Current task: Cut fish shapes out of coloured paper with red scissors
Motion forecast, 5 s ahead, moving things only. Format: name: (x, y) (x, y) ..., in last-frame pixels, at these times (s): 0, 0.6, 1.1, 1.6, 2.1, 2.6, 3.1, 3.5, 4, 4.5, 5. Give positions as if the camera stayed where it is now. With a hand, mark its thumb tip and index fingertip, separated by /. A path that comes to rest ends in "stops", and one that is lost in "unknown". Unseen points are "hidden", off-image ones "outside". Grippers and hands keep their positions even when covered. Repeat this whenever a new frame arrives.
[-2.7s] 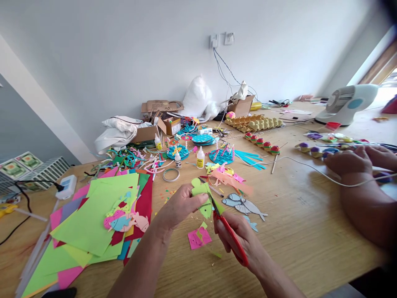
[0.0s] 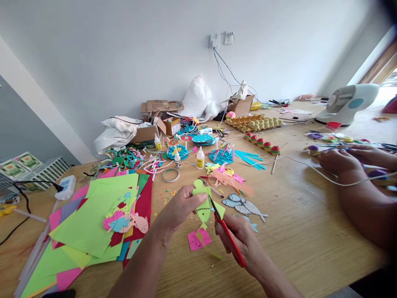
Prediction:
red scissors: (226, 231) (228, 229) (229, 230) (229, 230) (235, 232) (237, 239) (227, 234) (231, 209) (233, 170) (235, 163) (213, 199)
green paper fish: (202, 201) (209, 205) (210, 206) (210, 207) (217, 210) (220, 220) (202, 227) (198, 243) (195, 240) (193, 236) (195, 213)
small green paper offcut: (219, 210) (223, 210) (223, 211) (223, 211) (230, 214) (228, 213) (218, 215) (222, 193) hidden hidden hidden
left hand: (208, 195)/(206, 204) (212, 196)/(208, 209) (212, 196)/(207, 207) (213, 198)/(209, 211) (224, 203)/(216, 213) (232, 213)/(221, 222) (210, 219)/(204, 227) (204, 234)/(199, 242) (199, 231)/(197, 239) (198, 228)/(191, 234) (202, 212)/(196, 213)
right hand: (213, 221)/(224, 239) (214, 218)/(218, 239) (214, 214)/(219, 240) (215, 216)/(219, 239) (220, 218)/(221, 238) (222, 227)/(227, 245) (215, 225)/(220, 241) (220, 200)/(228, 214) (226, 169)/(231, 174) (229, 160)/(232, 163) (199, 207)/(202, 205)

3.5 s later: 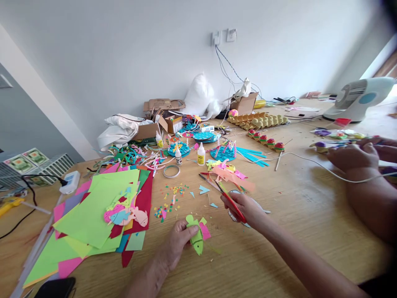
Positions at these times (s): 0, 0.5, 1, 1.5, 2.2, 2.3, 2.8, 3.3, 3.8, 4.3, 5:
red scissors: (231, 203) (234, 166) (236, 158) (212, 192) (215, 195) (213, 199) (213, 201) (213, 200) (209, 208) (208, 212) (210, 219)
green paper fish: (195, 235) (193, 233) (191, 229) (193, 206) (195, 195) (194, 196) (197, 204) (197, 200) (194, 210) (191, 208) (192, 213)
left hand: (201, 226)/(197, 235) (197, 224)/(195, 232) (197, 221)/(190, 228) (201, 205)/(195, 207) (194, 195)/(193, 198) (191, 194)/(191, 199) (195, 198)/(194, 202) (200, 200)/(198, 199) (195, 198)/(191, 206) (192, 197)/(188, 208) (194, 198)/(189, 210)
right hand: (219, 194)/(227, 208) (227, 165)/(233, 171) (230, 155)/(233, 158) (197, 200)/(201, 199) (200, 196)/(204, 198) (197, 202)/(201, 203) (198, 203)/(203, 205) (198, 202)/(203, 205) (193, 213)/(202, 213) (194, 210)/(203, 217) (193, 213)/(203, 225)

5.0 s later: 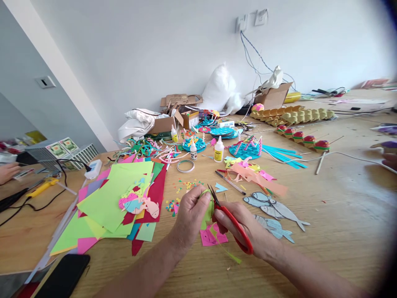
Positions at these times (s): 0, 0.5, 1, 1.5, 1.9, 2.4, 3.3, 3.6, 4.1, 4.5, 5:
green paper fish: (208, 210) (208, 211) (208, 212) (208, 212) (208, 212) (204, 212) (201, 212) (203, 212) (202, 212) (195, 212) (183, 196)
left hand: (211, 194)/(204, 207) (210, 194)/(202, 206) (210, 194)/(203, 206) (211, 194)/(204, 206) (211, 193)/(203, 206) (212, 193)/(203, 205) (213, 193)/(205, 205) (213, 193)/(208, 205) (212, 193)/(211, 204) (208, 196)/(203, 204) (194, 185)/(193, 189)
right hand: (209, 210)/(220, 226) (209, 212)/(220, 228) (208, 211)/(220, 228) (209, 210)/(221, 229) (209, 211)/(221, 230) (212, 209)/(221, 232) (215, 211)/(225, 234) (214, 208)/(224, 234) (214, 208)/(223, 235) (211, 212)/(224, 235) (215, 202)/(223, 223)

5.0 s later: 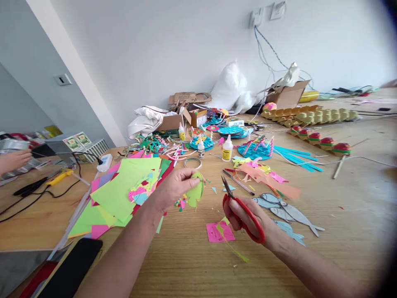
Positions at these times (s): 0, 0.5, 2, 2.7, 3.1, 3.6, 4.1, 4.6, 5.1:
red scissors: (241, 212) (238, 211) (271, 162) (233, 215) (226, 227) (239, 213) (231, 262) stops
green paper fish: (194, 190) (142, 189) (142, 195) stops
pink paper piece with fish outline: (220, 232) (220, 232) (220, 232) (220, 232) (220, 232) (222, 218) (201, 194) (210, 211) (206, 212)
left hand: (204, 181)/(202, 185) (143, 183)/(149, 184) (214, 234)/(217, 227) (198, 207)/(203, 207) (188, 193)/(189, 190) (219, 217)/(215, 215) (196, 195)/(198, 194) (205, 215)/(209, 213) (202, 215)/(206, 213)
right hand: (225, 199)/(231, 220) (224, 198)/(230, 219) (262, 166)/(262, 167) (229, 214)/(226, 217) (224, 226)/(222, 226) (228, 215)/(230, 215) (236, 260)/(233, 261) (245, 203)/(241, 207) (244, 204)/(241, 208)

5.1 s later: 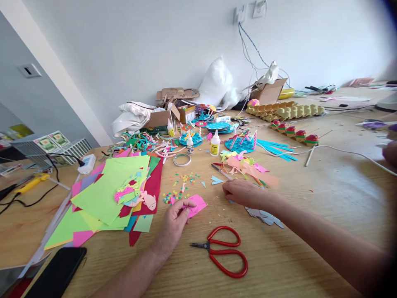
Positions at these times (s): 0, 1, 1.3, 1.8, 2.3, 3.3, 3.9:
pink paper piece with fish outline: (195, 205) (198, 210) (198, 210) (198, 209) (188, 200) (175, 190) (186, 176)
left hand: (191, 209)/(195, 207) (192, 212)/(199, 213) (191, 213)/(200, 214) (191, 212)/(199, 214) (182, 203)/(188, 204) (176, 194)/(174, 191) (187, 178)/(184, 177)

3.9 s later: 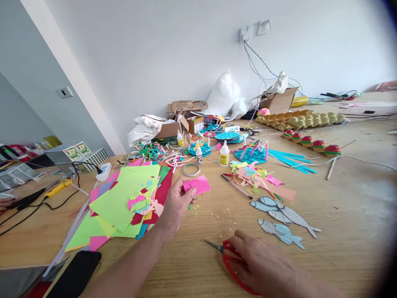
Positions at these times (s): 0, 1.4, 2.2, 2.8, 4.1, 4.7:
red scissors: (233, 260) (235, 191) (234, 193) (228, 214) stops
pink paper piece with fish outline: (197, 186) (207, 192) (199, 187) (190, 180) stops
left hand: (197, 188)/(194, 187) (214, 196)/(207, 206) (205, 188)/(201, 201) (201, 181)/(201, 183) (201, 182)/(205, 187) (203, 182)/(205, 187)
right hand: (235, 253)/(233, 258) (215, 190)/(227, 186) (219, 188)/(226, 194) (208, 204)/(217, 220) (208, 206)/(223, 219) (208, 207)/(222, 220)

